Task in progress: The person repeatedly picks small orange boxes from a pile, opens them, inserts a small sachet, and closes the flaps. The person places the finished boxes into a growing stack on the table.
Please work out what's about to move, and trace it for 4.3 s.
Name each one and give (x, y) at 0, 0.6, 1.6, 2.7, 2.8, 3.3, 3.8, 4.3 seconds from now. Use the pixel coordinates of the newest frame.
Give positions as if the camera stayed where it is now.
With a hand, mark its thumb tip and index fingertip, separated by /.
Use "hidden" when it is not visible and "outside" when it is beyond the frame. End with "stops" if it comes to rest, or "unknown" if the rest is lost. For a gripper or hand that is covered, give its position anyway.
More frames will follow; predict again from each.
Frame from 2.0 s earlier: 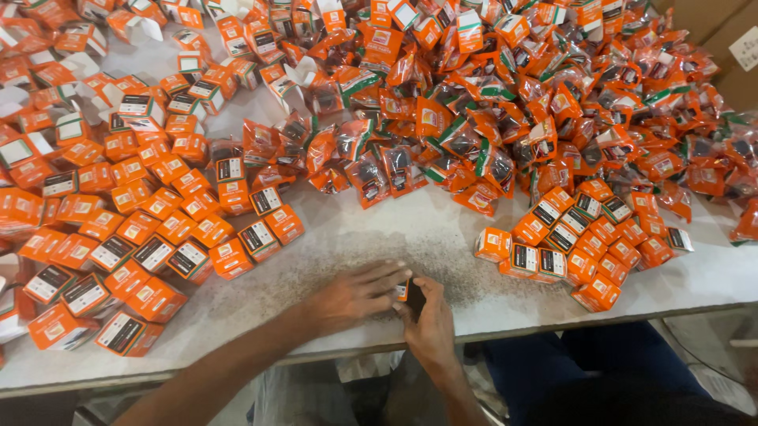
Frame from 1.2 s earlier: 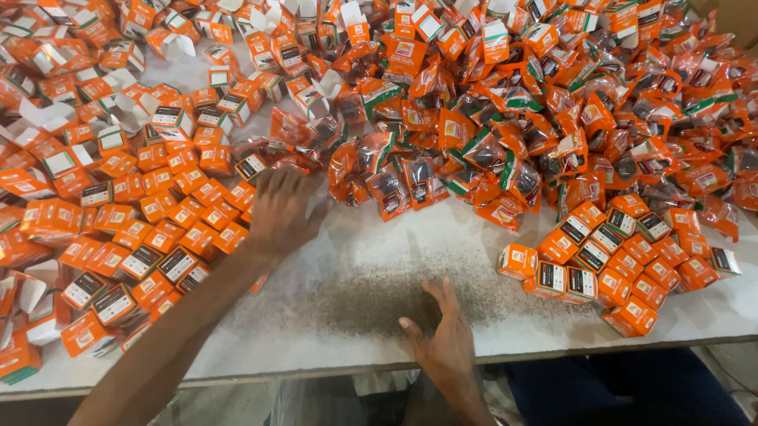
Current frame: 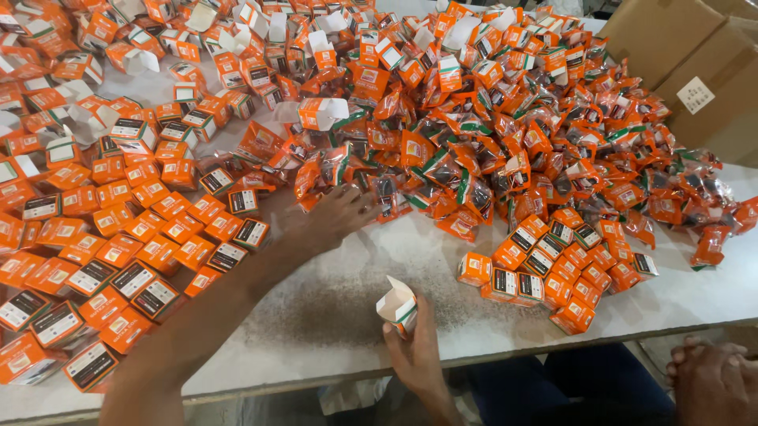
small orange box: (398, 308) (381, 310) (381, 304) (380, 301) (379, 302) (381, 306) (380, 309) (388, 314)
orange and clear sachet: (359, 195) (334, 272) (376, 309) (376, 305) (375, 306) hidden hidden hidden
left hand: (356, 220)/(373, 207) (321, 292)/(320, 268) (379, 315)/(382, 304) (367, 302)/(381, 298) (360, 293)/(379, 295) (378, 300)/(382, 290) (372, 325)/(383, 304) (366, 330)/(376, 320)
right hand: (390, 324)/(415, 289) (376, 328)/(398, 296) (371, 327)/(388, 294) (382, 325)/(386, 293) (382, 326)/(384, 294) (381, 326)/(390, 304) (377, 324)/(400, 308) (379, 325)/(403, 307)

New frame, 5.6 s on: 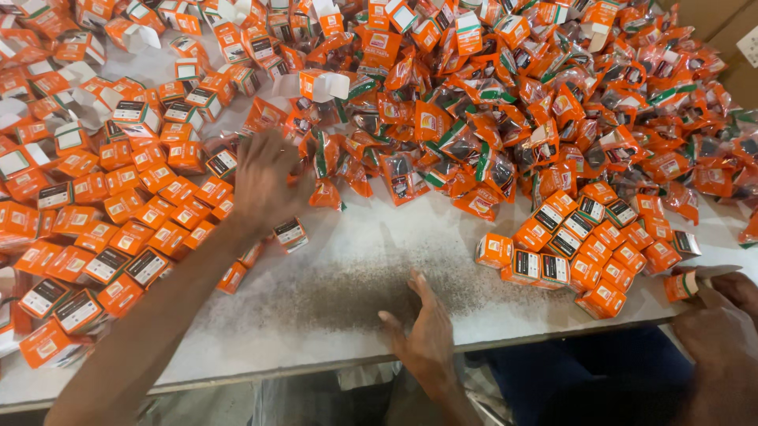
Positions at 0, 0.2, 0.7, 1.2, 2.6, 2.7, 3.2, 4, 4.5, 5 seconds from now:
small orange box: (317, 85) (317, 85) (410, 225) (395, 297) (400, 302) (401, 297) (399, 292) (393, 293) (398, 301) (400, 300)
orange and clear sachet: (324, 195) (324, 195) (324, 195) (327, 190) (394, 302) (397, 301) (392, 289) (389, 299) hidden hidden
left hand: (303, 177)/(291, 175) (310, 92)/(323, 56) (397, 248)/(399, 213) (323, 203)/(328, 180) (381, 314)/(388, 293) (386, 320)/(397, 290) (397, 292)/(393, 269) (390, 279)/(392, 283) (386, 310)/(401, 290) (381, 317)/(396, 301)
right hand: (384, 315)/(423, 276) (387, 319)/(422, 281) (385, 319)/(440, 275) (388, 312)/(404, 279) (386, 320)/(410, 288) (387, 319)/(409, 286) (387, 317)/(411, 283) (386, 314)/(398, 283) (386, 314)/(418, 292) (387, 312)/(420, 297)

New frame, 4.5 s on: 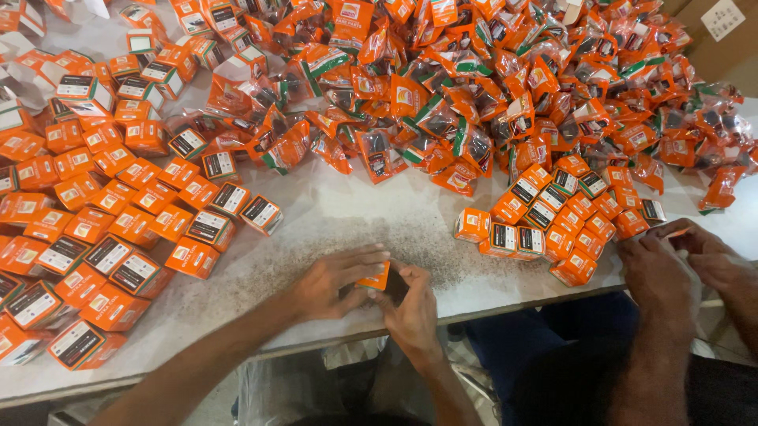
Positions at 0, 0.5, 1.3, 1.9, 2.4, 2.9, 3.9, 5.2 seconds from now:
small orange box: (379, 278) (381, 277) (314, 230) (264, 195) stops
small orange box: hidden hidden hidden (276, 38) (386, 271) (379, 270) (386, 268) (380, 274)
orange and clear sachet: (379, 154) (379, 154) (379, 154) (379, 154) (381, 143) (374, 167) (381, 272) hidden
left hand: (367, 288)/(382, 268) (363, 295)/(378, 278) (284, 201)/(278, 173) (255, 51)/(257, 32) (385, 182)/(403, 170) (369, 178)/(374, 164) (385, 266)/(373, 222) (371, 290)/(384, 271)

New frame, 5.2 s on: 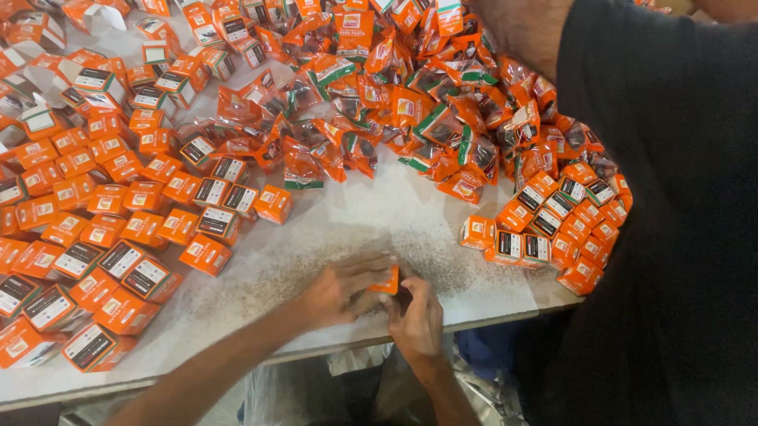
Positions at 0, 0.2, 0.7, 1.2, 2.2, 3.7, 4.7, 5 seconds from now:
small orange box: (386, 282) (386, 281) (391, 281) (219, 197) stops
orange and clear sachet: hidden hidden hidden hidden hidden (301, 150) (358, 278) (358, 277)
left hand: (377, 298)/(390, 279) (378, 298)/(388, 278) (372, 312)/(384, 291) (219, 280)/(203, 241) (283, 199)/(277, 161) (296, 159)/(299, 129) (346, 297)/(360, 271) (358, 280)/(360, 263)
right hand: (387, 297)/(403, 277) (380, 297)/(409, 283) (386, 296)/(409, 281) (311, 295)/(330, 216) (247, 287)/(257, 230) (355, 304)/(369, 268) stops

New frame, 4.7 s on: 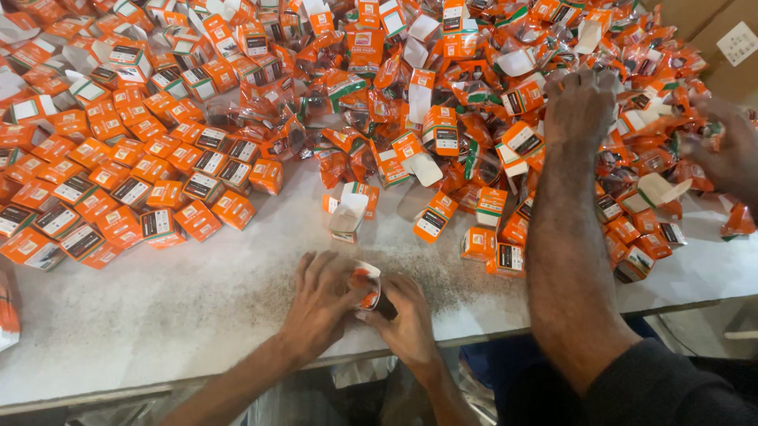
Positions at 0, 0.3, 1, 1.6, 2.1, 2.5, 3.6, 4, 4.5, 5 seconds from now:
small orange box: (370, 290) (367, 287) (362, 289) (365, 294) (366, 296) (364, 300) (220, 240) stops
small orange box: (346, 218) (346, 218) (346, 218) (346, 218) (346, 218) (346, 218) (376, 287) (372, 289) stops
orange and clear sachet: (333, 167) (333, 167) (333, 167) (333, 167) (333, 167) (333, 167) (332, 165) (312, 237) (366, 289) (366, 291)
left hand: (353, 309)/(367, 283) (364, 292)/(367, 275) (345, 292)/(361, 281) (361, 289)/(373, 273) (364, 311)/(367, 296) (350, 305)/(351, 289) (340, 171)/(339, 151) (319, 246)/(300, 245) (371, 312)/(366, 278) (371, 284)/(353, 256)
right hand: (358, 316)/(377, 281) (361, 317)/(374, 282) (369, 311)/(372, 278) (370, 310)/(374, 280) (368, 310)/(395, 291) (365, 312)/(400, 270) (373, 308)/(393, 272) (371, 312)/(388, 277) (376, 316)/(387, 278) (370, 314)/(385, 276)

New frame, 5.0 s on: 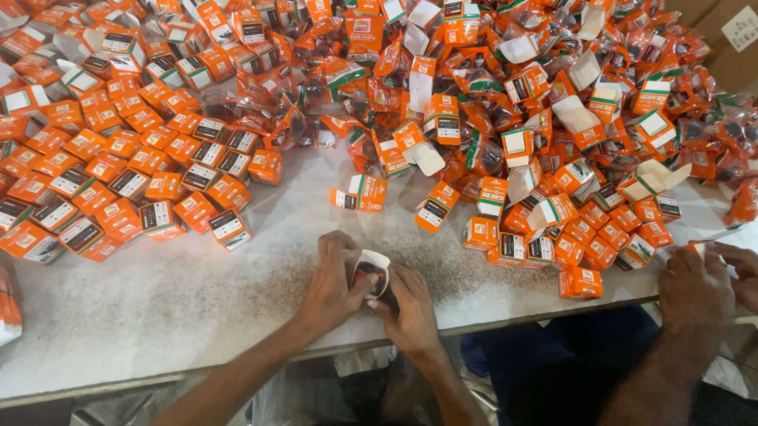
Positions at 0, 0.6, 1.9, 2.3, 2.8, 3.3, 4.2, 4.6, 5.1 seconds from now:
small orange box: (371, 276) (370, 277) hidden (263, 197) stops
small orange box: (365, 194) (365, 194) (365, 194) (372, 188) (394, 269) (384, 279) (380, 278) stops
orange and clear sachet: (360, 149) (360, 149) (360, 149) (360, 149) (360, 149) (344, 142) (378, 282) (373, 279) (372, 279)
left hand: (372, 274)/(353, 246) (361, 270)/(369, 265) (322, 261)/(322, 242) (384, 205)/(370, 168) (375, 178)/(386, 164) (353, 181)/(353, 155) (368, 296)/(377, 275) (373, 281)/(366, 254) (360, 272)/(378, 261)
right hand: (371, 303)/(386, 266) (374, 299)/(376, 271) (365, 300)/(394, 259) (398, 285)/(419, 250) (387, 285)/(403, 255) (375, 294)/(393, 257) (370, 301)/(388, 265) (371, 301)/(397, 264) (373, 296)/(380, 274)

